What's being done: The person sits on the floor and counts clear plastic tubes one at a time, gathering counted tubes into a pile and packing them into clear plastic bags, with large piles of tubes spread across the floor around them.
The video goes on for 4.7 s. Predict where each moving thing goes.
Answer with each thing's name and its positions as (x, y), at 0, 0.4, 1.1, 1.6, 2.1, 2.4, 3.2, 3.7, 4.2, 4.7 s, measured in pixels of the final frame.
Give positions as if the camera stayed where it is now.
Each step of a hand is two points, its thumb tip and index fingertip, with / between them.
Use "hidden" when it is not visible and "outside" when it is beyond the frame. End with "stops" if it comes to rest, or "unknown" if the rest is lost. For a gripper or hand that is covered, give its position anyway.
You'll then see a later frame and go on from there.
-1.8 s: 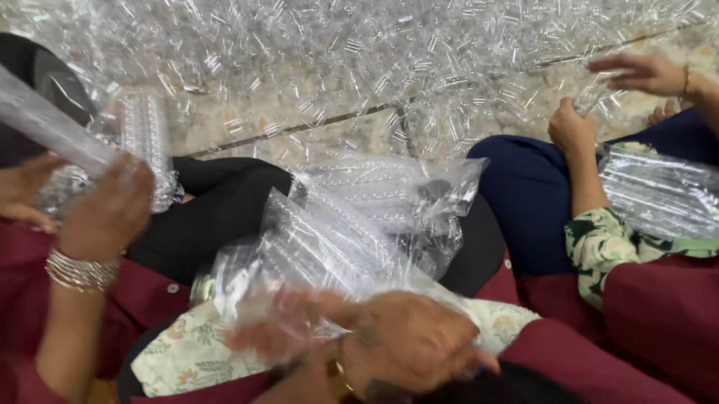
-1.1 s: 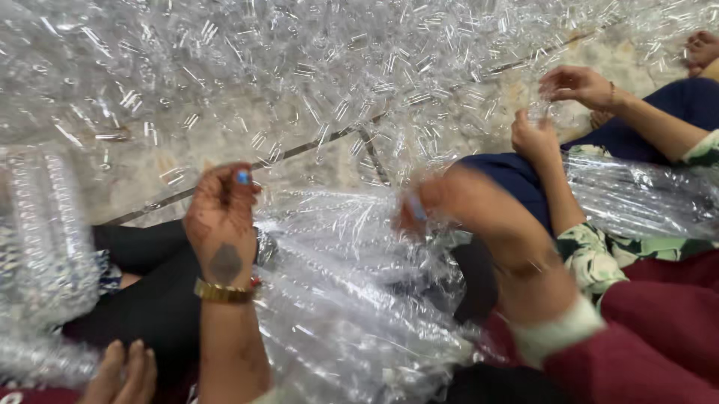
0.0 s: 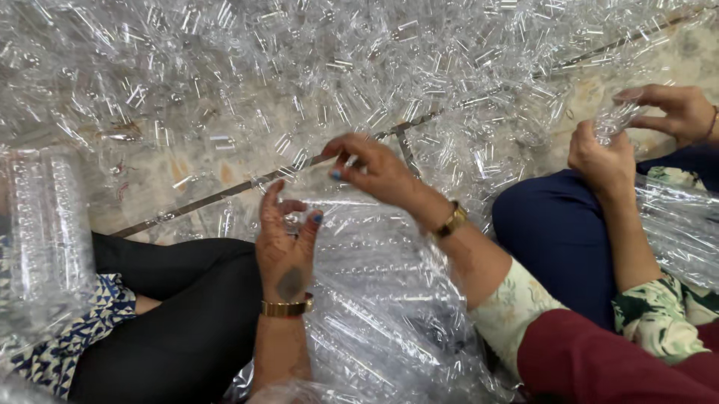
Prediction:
stack of clear plastic tubes: (295, 219) (287, 214) (273, 210) (302, 211) (334, 212) (326, 199) (333, 187) (322, 185) (330, 180) (345, 172)
left hand: (322, 215)/(279, 181) (308, 210)/(270, 184) (301, 212)/(262, 193) (328, 216)/(288, 187) (339, 227)/(322, 190) (332, 217)/(307, 185) (336, 212)/(312, 179) (320, 213)/(297, 182) (323, 216)/(306, 181) (325, 218)/(311, 183)
right hand: (336, 192)/(323, 168) (350, 168)/(347, 155) (342, 175)/(333, 160) (375, 122)/(364, 111) (366, 181)/(341, 177) (345, 147)/(332, 120) (390, 113)/(378, 115) (409, 84)/(402, 75) (396, 90)/(393, 80) (399, 126)/(386, 119)

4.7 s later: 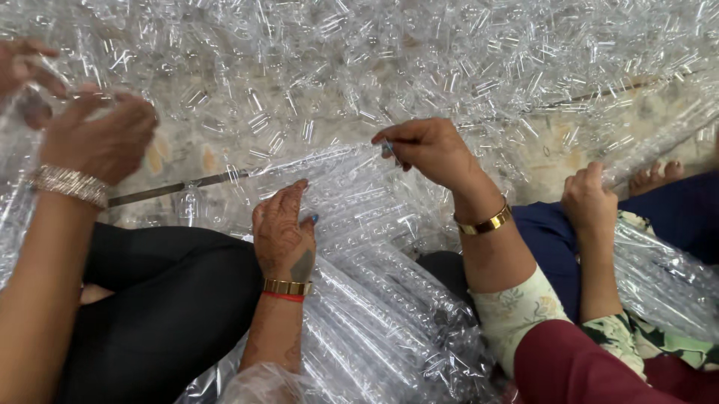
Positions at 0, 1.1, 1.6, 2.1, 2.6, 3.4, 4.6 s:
clear plastic bag: (275, 386) (275, 386) (275, 386) (275, 386) outside outside outside
stack of clear plastic tubes: (337, 174) (311, 152) (311, 155) (265, 256) outside outside (331, 388)
left hand: (309, 218)/(300, 181) (308, 210)/(279, 177) (315, 198)/(265, 161) (273, 327)/(273, 264) outside outside outside/(269, 388)
right hand: (397, 136)/(385, 128) (360, 63)/(357, 61) (497, 160)/(504, 142) (417, 383)/(405, 311) outside (428, 371)/(443, 351) outside

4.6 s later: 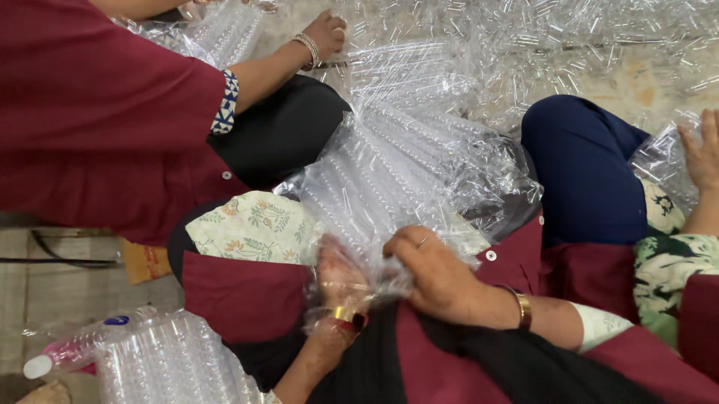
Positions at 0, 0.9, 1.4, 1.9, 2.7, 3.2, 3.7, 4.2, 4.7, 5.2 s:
clear plastic bag: (388, 247) (400, 258) (399, 259) (192, 290) (405, 245) stops
clear bag filled with tube stacks: (404, 75) (404, 75) (427, 52) (411, 109) (389, 192) stops
stack of clear plastic tubes: (376, 241) hidden hidden (254, 256) hidden hidden hidden hidden hidden hidden
stack of clear plastic tubes: hidden hidden hidden hidden hidden hidden hidden hidden (461, 54) (433, 67)
left hand: (327, 247)/(330, 233) (412, 207)/(395, 146) (409, 288)/(417, 261) (53, 280)/(66, 263) (409, 182)/(391, 125) (384, 57)/(378, 48) (391, 85)/(402, 78) (379, 89)/(382, 85) (402, 72)/(396, 63) (411, 69)/(418, 64)
right hand: (395, 281)/(387, 261) (470, 80)/(494, 61) (480, 17)/(482, 32) unknown

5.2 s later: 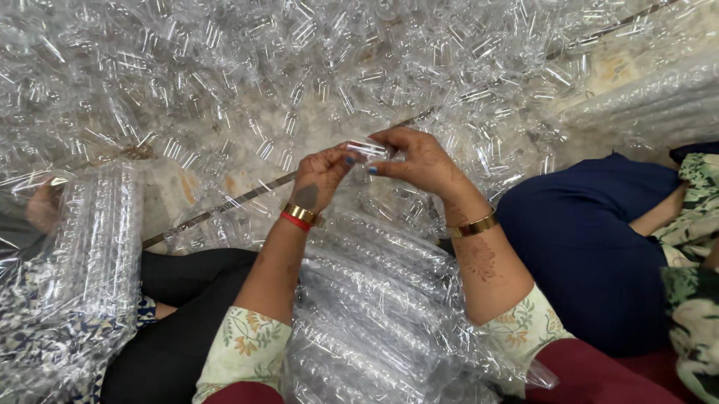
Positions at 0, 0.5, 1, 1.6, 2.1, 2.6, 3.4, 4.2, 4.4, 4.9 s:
stack of clear plastic tubes: (368, 149) (371, 144) (377, 127) (364, 132) (350, 147) (357, 137) (357, 134) (346, 117) (348, 116) (338, 152)
left hand: (344, 152)/(350, 143) (329, 150)/(326, 142) (346, 153)/(327, 117) (314, 131)/(307, 111) (301, 136)/(301, 122) (292, 130)/(283, 116) (290, 148)/(279, 130) (289, 165)/(278, 136) (284, 147)/(263, 124) (259, 140)/(268, 136)
right hand: (373, 166)/(372, 134) (381, 165)/(379, 132) (389, 148)/(395, 115) (379, 155)/(381, 124) (377, 167)/(371, 139) (380, 160)/(380, 131) (389, 156)/(386, 126) (390, 150)/(387, 119) (391, 151)/(389, 119) (394, 165)/(383, 137)

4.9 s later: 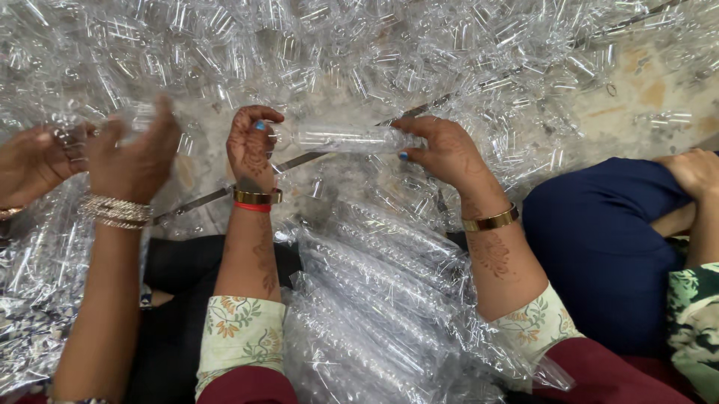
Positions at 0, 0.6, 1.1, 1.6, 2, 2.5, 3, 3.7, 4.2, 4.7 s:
clear plastic bag: (418, 342) (418, 342) (418, 342) (418, 342) (418, 342) (418, 342) (418, 342) (418, 342) (418, 342) (372, 343)
stack of clear plastic tubes: (346, 139) (354, 111) (355, 115) (349, 111) (369, 56) (347, 102) (336, 128) (216, 277) outside outside
left hand: (263, 123)/(272, 119) (298, 112)/(279, 89) (252, 106)/(252, 94) (275, 114)/(263, 84) (307, 163)/(297, 132) (226, 109)/(234, 103) (205, 126)/(231, 85) (336, 308)/(294, 278) outside outside
right hand: (405, 155)/(395, 125) (410, 141)/(411, 108) (413, 140)/(412, 108) (406, 145)/(406, 115) (403, 134)/(396, 107) (412, 139)/(412, 106) (410, 143)/(404, 110) (362, 325)/(316, 306) outside outside

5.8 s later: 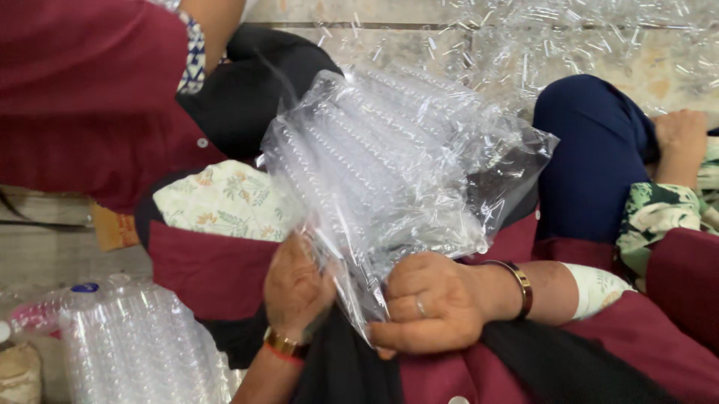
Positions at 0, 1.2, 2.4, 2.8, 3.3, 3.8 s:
clear plastic bag: (376, 224) (412, 182) stops
short stack of clear plastic tubes: hidden hidden (434, 24) (433, 37) (410, 66) (412, 48)
left hand: (331, 260)/(312, 226) (358, 77)/(372, 44) (347, 69)/(335, 30) (351, 64)/(352, 39) (385, 74)/(386, 65) (372, 14)/(378, 6)
right hand: (383, 348)/(376, 329) (437, 50)/(437, 43) (431, 44)/outside (427, 57)/(434, 21) (422, 73)/(427, 44) (419, 71)/(416, 28)

